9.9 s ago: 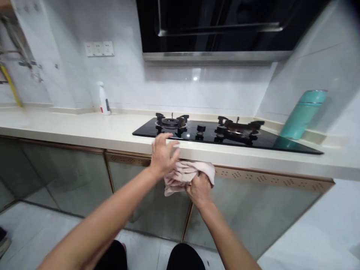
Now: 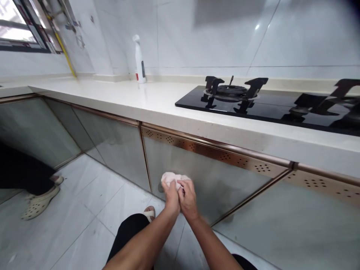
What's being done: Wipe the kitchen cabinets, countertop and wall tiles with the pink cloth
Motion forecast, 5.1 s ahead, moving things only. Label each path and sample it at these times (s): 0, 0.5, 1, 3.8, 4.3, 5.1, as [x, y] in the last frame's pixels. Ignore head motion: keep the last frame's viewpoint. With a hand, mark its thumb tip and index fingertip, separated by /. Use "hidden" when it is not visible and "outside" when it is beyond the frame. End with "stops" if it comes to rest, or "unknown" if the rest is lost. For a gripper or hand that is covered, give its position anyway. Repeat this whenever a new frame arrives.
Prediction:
pink cloth: [174, 180] [165, 171] [160, 179] [203, 203] [220, 204] [250, 217]
left hand: [173, 174]/[168, 172] [167, 175]/[160, 170] [160, 174]/[156, 172] [208, 189]/[209, 193] [222, 201]/[221, 186] [235, 221]/[243, 216]
right hand: [183, 190]/[178, 183] [173, 189]/[169, 177] [173, 190]/[167, 179] [205, 194]/[203, 190] [227, 201]/[221, 195] [261, 214]/[245, 208]

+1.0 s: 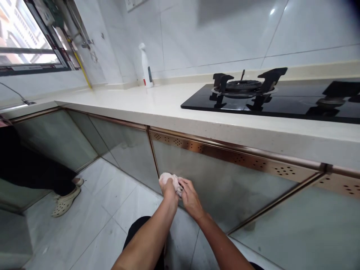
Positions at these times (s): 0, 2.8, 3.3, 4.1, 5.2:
pink cloth: [171, 181] [217, 207] [236, 209] [274, 226] [295, 237]
left hand: [170, 176]/[166, 174] [222, 193]/[224, 197] [238, 207]/[236, 190] [254, 230]/[264, 225] [296, 231]/[283, 218]
right hand: [184, 193]/[177, 182] [219, 198]/[217, 194] [244, 207]/[237, 199] [288, 224]/[267, 215] [315, 240]/[290, 227]

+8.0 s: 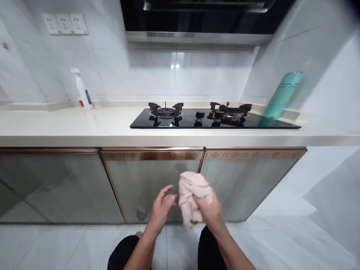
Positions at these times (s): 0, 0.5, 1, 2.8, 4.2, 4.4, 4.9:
pink cloth: [194, 196] [180, 161] [200, 160] [132, 164] [137, 179] [172, 195] [162, 168]
left hand: [170, 195]/[170, 187] [169, 143]/[164, 131] [163, 170]/[161, 159] [150, 174]/[145, 167] [118, 186]/[109, 182] [127, 179]/[120, 175] [126, 178]/[122, 174]
right hand: [196, 195]/[200, 185] [163, 169]/[163, 162] [186, 165]/[195, 155] [134, 171]/[131, 168] [132, 197]/[126, 195] [171, 203]/[166, 204] [159, 181]/[158, 175]

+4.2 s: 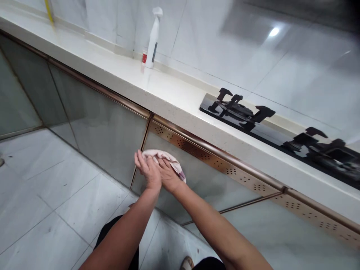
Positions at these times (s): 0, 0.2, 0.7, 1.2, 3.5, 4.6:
pink cloth: [166, 161] [193, 199] [206, 171] [208, 196] [173, 148] hidden
left hand: [147, 158]/[140, 150] [160, 158]/[153, 149] [159, 156]/[156, 149] [195, 176]/[195, 161] [178, 157]/[170, 149] unknown
right hand: [153, 176]/[149, 170] [188, 206]/[181, 203] [194, 182]/[196, 175] [200, 204]/[196, 201] [216, 200]/[213, 195] [217, 201]/[213, 199]

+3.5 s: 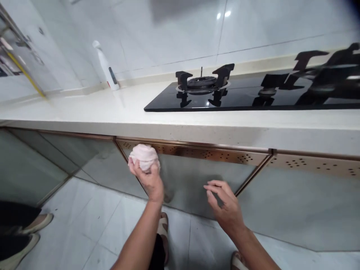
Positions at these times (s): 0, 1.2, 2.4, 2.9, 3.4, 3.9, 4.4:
pink cloth: [144, 157] hidden [163, 188] [176, 166] [189, 202] [193, 192] [245, 178]
right hand: [209, 191]/[204, 187] [207, 192]/[202, 191] [212, 190]/[206, 190] [225, 187]/[220, 185] [212, 188]/[206, 187] [195, 202]/[197, 183] [226, 190]/[230, 180]

